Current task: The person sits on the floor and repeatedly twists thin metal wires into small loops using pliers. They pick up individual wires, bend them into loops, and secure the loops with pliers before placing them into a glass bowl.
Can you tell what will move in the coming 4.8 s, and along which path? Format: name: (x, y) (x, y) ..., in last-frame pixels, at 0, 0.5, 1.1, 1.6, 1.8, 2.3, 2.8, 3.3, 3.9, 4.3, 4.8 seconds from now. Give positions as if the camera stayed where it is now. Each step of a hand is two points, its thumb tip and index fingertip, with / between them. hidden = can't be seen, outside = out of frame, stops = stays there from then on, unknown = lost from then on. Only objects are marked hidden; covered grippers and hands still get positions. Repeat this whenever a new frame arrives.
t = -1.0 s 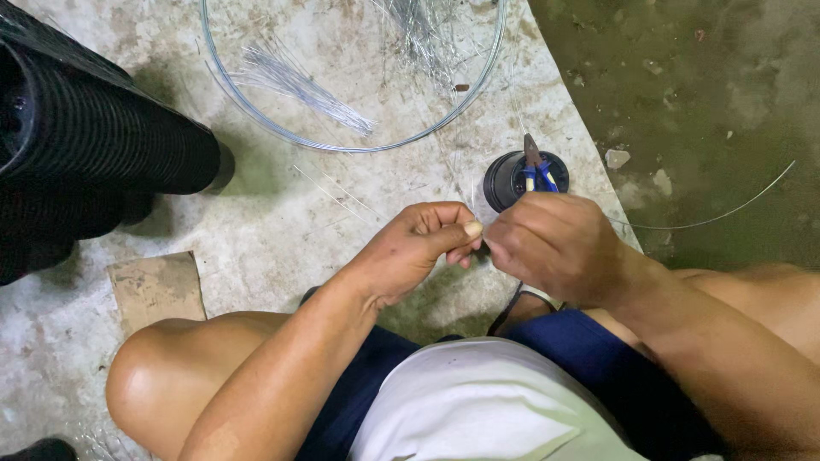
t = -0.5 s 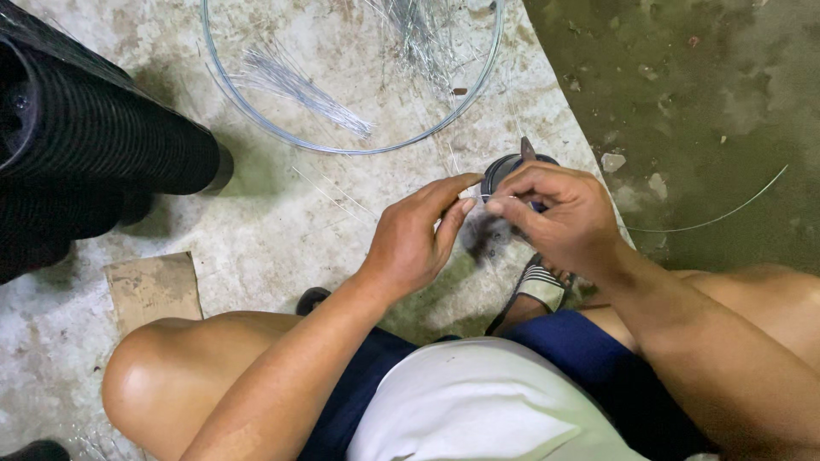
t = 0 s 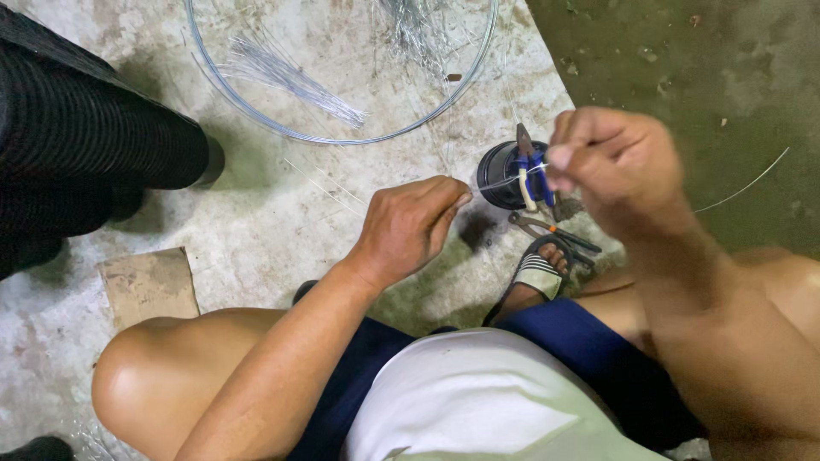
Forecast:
long looped silver wire: (505, 182) (620, 114) (482, 193) (461, 179) (407, 143) (290, 111) (132, 67) (116, 68) (379, 98) (445, 139) (470, 163)
short thin silver wire: hidden hidden hidden hidden hidden hidden hidden hidden hidden (486, 199) (472, 180)
left hand: (459, 205)/(462, 196) (432, 184)/(433, 162) (470, 206)/(473, 190) (445, 193)/(448, 178) (396, 154)/(407, 141) (140, 92)/(178, 81) (137, 93)/(171, 81) (120, 95)/(161, 81) (371, 112)/(395, 110) (443, 149)/(459, 155) (460, 174)/(468, 166)
right hand: (560, 155)/(576, 173) (735, 43)/(734, 75) (482, 202)/(489, 203) (487, 170)/(488, 175) (491, 141)/(477, 140) (402, 201)/(400, 194) (315, 151)/(316, 145) (423, 180)/(421, 183) (499, 256)/(459, 206) (502, 181)/(487, 175) (484, 172)/(478, 170)

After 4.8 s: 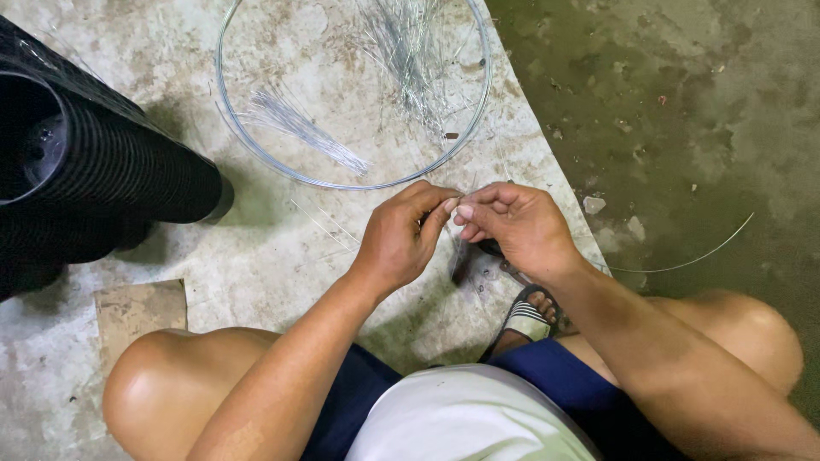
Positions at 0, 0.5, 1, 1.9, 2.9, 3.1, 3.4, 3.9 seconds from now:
long looped silver wire: (457, 197) (450, 206) (460, 196) (461, 198) (461, 202) (461, 200) (450, 208) (469, 234)
short thin silver wire: (459, 213) (468, 215) (483, 183) (481, 194) (470, 198) (469, 201) (455, 216) (477, 228)
left hand: (449, 204)/(456, 198) (458, 206)/(464, 207) (448, 210)/(454, 195) (452, 209)/(453, 197) (453, 208)/(455, 207) (449, 205)/(455, 207) (447, 208)/(449, 205) (462, 241)/(468, 236)
right hand: (470, 206)/(465, 205) (484, 190)/(483, 188) (481, 185)/(486, 188) (492, 187)/(489, 185) (485, 196)/(483, 193) (480, 207)/(479, 201) (463, 222)/(460, 214) (483, 219)/(481, 221)

